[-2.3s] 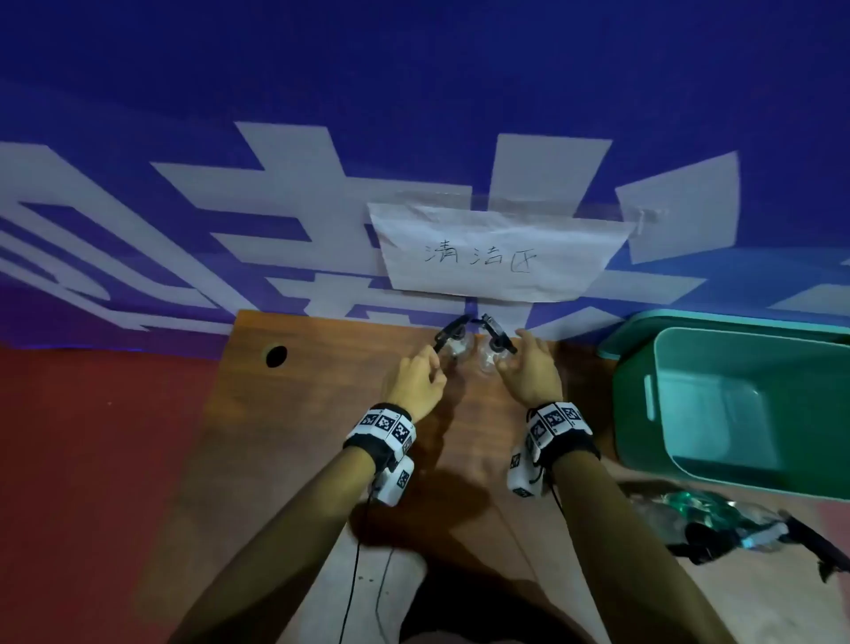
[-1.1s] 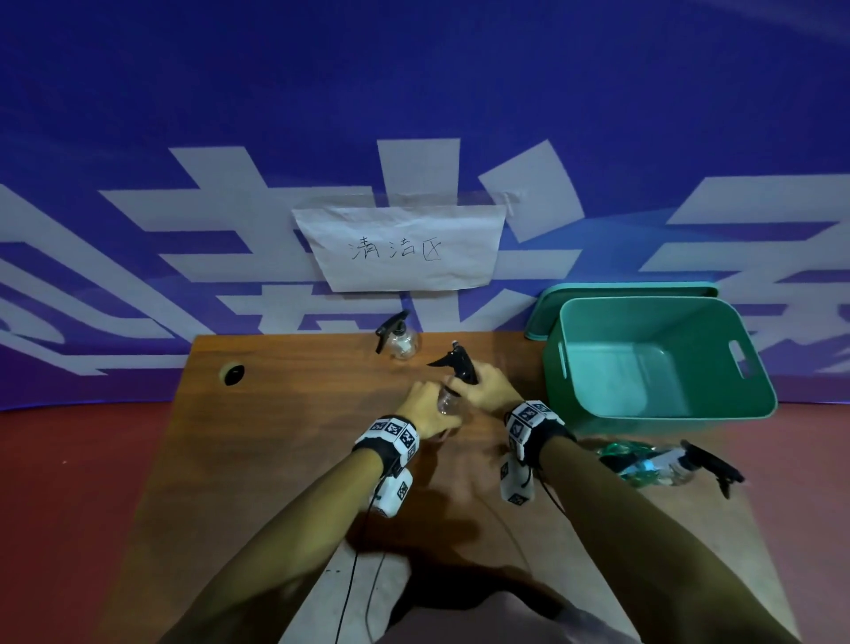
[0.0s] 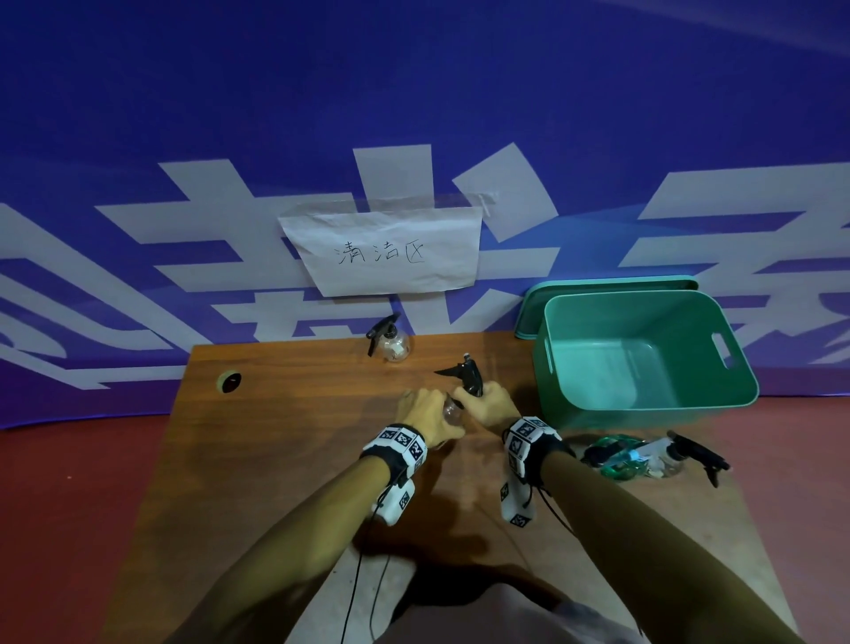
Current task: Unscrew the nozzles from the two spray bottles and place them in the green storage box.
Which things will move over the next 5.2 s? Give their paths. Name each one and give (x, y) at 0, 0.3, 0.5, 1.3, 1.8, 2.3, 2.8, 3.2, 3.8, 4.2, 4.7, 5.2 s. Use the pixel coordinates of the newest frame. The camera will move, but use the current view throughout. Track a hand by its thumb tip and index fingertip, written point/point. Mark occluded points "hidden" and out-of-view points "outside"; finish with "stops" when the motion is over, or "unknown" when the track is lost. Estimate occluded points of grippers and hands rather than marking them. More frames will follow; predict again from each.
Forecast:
small clear spray bottle with black nozzle: (460, 396) (464, 396) (463, 394) (484, 415) (490, 417) (487, 425) stops
small clear spray bottle with black nozzle: (390, 343) (390, 343) (390, 343) (390, 343) (390, 343) (395, 337) (395, 345) (431, 361) (459, 358) (465, 370) stops
left hand: (461, 428)/(444, 419) (464, 427)/(447, 416) (467, 425)/(450, 410) (471, 417)/(476, 371) (468, 416)/(477, 376) (399, 350)/(394, 337) (383, 333)/(373, 336) (422, 334)/(410, 344) (478, 413)/(452, 362) (461, 426)/(454, 374) (476, 425)/(453, 362) (474, 425)/(462, 368)
right hand: (453, 391)/(463, 412) (461, 386)/(466, 407) (460, 388)/(469, 407) (484, 410)/(502, 419) (481, 414)/(508, 418) (453, 359)/(469, 354) (440, 357)/(449, 354) (430, 348)/(438, 333) (465, 339)/(466, 356) (471, 360)/(477, 389) (474, 349)/(482, 385) (477, 349)/(486, 390)

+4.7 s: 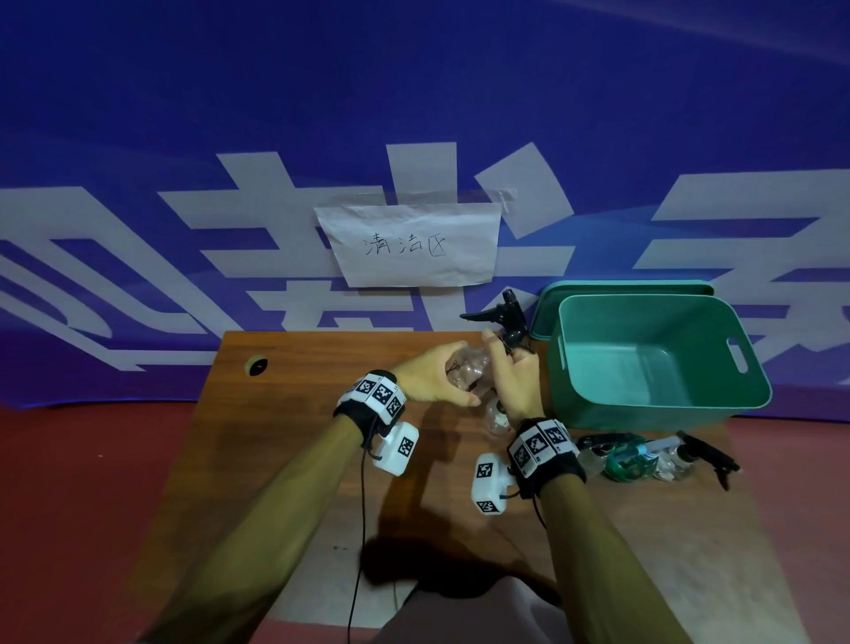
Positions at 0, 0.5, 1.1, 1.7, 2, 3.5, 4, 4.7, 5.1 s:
small clear spray bottle with black nozzle: (497, 418) (497, 418) (497, 418) (497, 418) (508, 412) (652, 344) (632, 366) (612, 382) (605, 392)
small clear spray bottle with black nozzle: (478, 356) (480, 356) (485, 376) (554, 356) (563, 357) (717, 325) (695, 345) (654, 384) (648, 389)
left hand: (486, 404)/(468, 349) (485, 406)/(476, 355) (496, 345)/(497, 339) (492, 380)/(508, 360) (501, 407)/(511, 396) (642, 336)/(643, 331) (627, 353)/(623, 349) (613, 369)/(614, 366) (600, 384)/(595, 383)
right hand: (488, 333)/(494, 366) (491, 335)/(497, 372) (488, 362)/(499, 362) (567, 332)/(579, 348) (568, 333)/(573, 345) (733, 326)/(721, 328) (694, 340)/(686, 341) (652, 389)/(647, 390) (643, 395)/(637, 390)

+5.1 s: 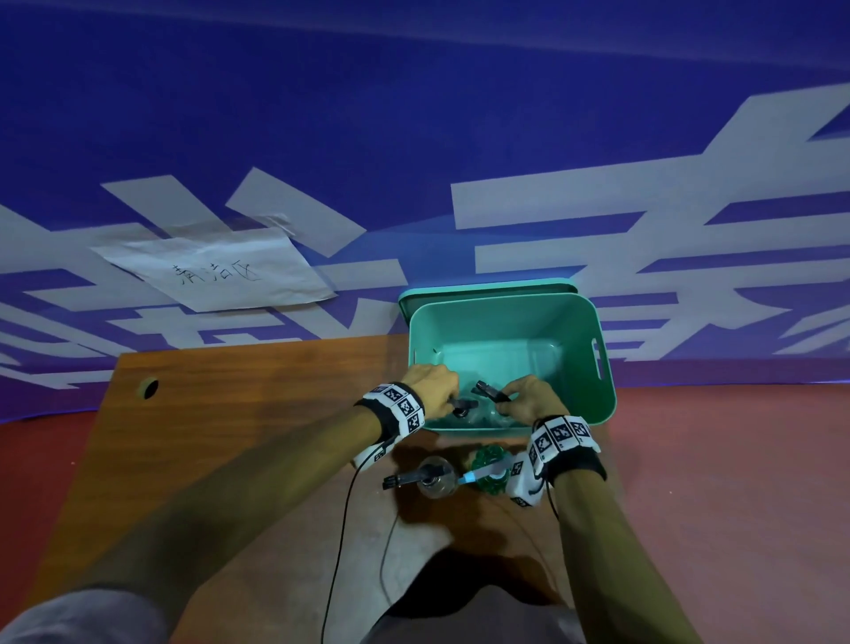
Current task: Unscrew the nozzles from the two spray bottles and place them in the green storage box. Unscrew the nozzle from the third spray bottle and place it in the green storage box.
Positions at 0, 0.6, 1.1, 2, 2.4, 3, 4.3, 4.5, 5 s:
left hand: (449, 403)/(449, 399) (445, 402)/(442, 400) (451, 405)/(447, 399) (448, 397)/(451, 405) (465, 409)/(464, 378) (453, 405)/(458, 403) (407, 442)/(408, 443) (410, 480)/(399, 481) (409, 467)/(386, 491)
right hand: (499, 410)/(498, 402) (497, 406)/(500, 402) (497, 406)/(505, 404) (494, 407)/(501, 405) (487, 402)/(500, 404) (490, 402)/(500, 403) (442, 459)/(442, 442) (416, 486)/(422, 457) (408, 487)/(406, 470)

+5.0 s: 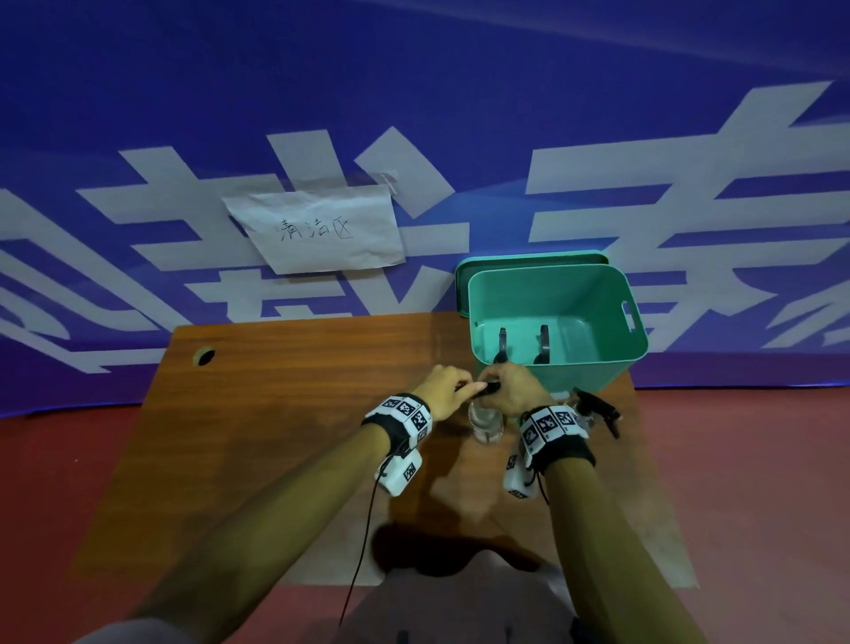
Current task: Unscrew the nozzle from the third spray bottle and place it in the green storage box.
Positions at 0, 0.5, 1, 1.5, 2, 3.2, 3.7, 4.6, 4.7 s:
tall clear spray bottle with black nozzle: (486, 414) (487, 405) (439, 376) (374, 369) (313, 397) (309, 325) (309, 323) (309, 316) (309, 316)
left hand: (485, 382)/(466, 403) (448, 368)/(445, 391) (439, 408)/(418, 364) (389, 384)/(380, 373) (313, 413)/(307, 392) (303, 315)/(304, 311) (313, 329)/(309, 315) (328, 337)/(329, 330) (362, 346)/(363, 339)
right hand: (479, 407)/(476, 394) (478, 396)/(471, 392) (418, 354)/(426, 352) (343, 341)/(346, 337) (293, 374)/(298, 363) (289, 304)/(296, 299) (286, 300)/(289, 296) (372, 287)/(377, 289) (416, 301)/(420, 304)

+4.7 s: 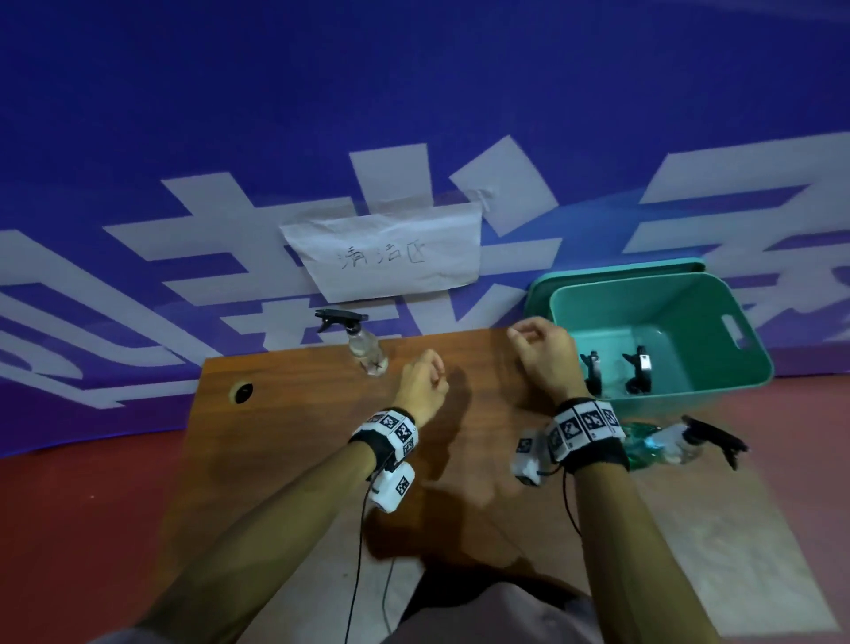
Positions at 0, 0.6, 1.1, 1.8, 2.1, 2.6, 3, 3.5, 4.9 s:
green spray bottle with light blue nozzle: (643, 445) (636, 445) (629, 443) (555, 480) (484, 468) (417, 411) (405, 376) (409, 360) (416, 354)
round clear spray bottle with black nozzle: (687, 442) (681, 443) (673, 441) (618, 468) (549, 442) (498, 375) (478, 355) (463, 360) (443, 342)
left hand: (439, 383)/(442, 375) (672, 458)/(656, 435) (649, 445)/(645, 434) (574, 469)/(565, 467) (496, 457)/(487, 468) (414, 394)/(404, 412) (401, 352)/(393, 367) (398, 335)/(391, 343) (404, 337)/(399, 339)
right hand: (508, 333)/(511, 335) (715, 432)/(726, 422) (701, 446)/(704, 442) (630, 448)/(630, 453) (562, 425)/(557, 425) (514, 362)/(506, 356) (486, 340)/(481, 340) (466, 344)/(466, 341) (446, 339)/(453, 347)

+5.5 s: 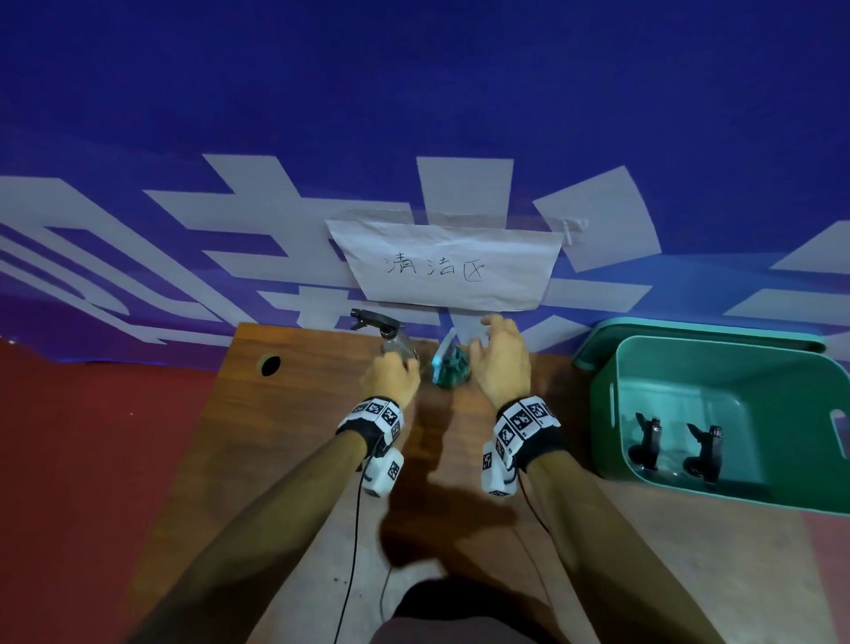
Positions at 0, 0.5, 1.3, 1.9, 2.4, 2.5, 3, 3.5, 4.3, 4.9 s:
left hand: (411, 358)/(405, 376) (409, 359)/(395, 341) (405, 360)/(398, 351) (399, 361)/(391, 353) (407, 363)/(399, 351) (404, 360)/(397, 353) (395, 361)/(389, 355) (396, 360)/(389, 361) (399, 362)/(389, 346) (414, 383)/(412, 380)
right hand: (477, 338)/(484, 325) (386, 350)/(388, 333) (375, 333)/(395, 333) (376, 329)/(396, 330) (373, 333)/(388, 319) (375, 333)/(388, 325) (379, 331)/(390, 323) (379, 331)/(391, 326) (374, 336)/(397, 310) (469, 373)/(470, 350)

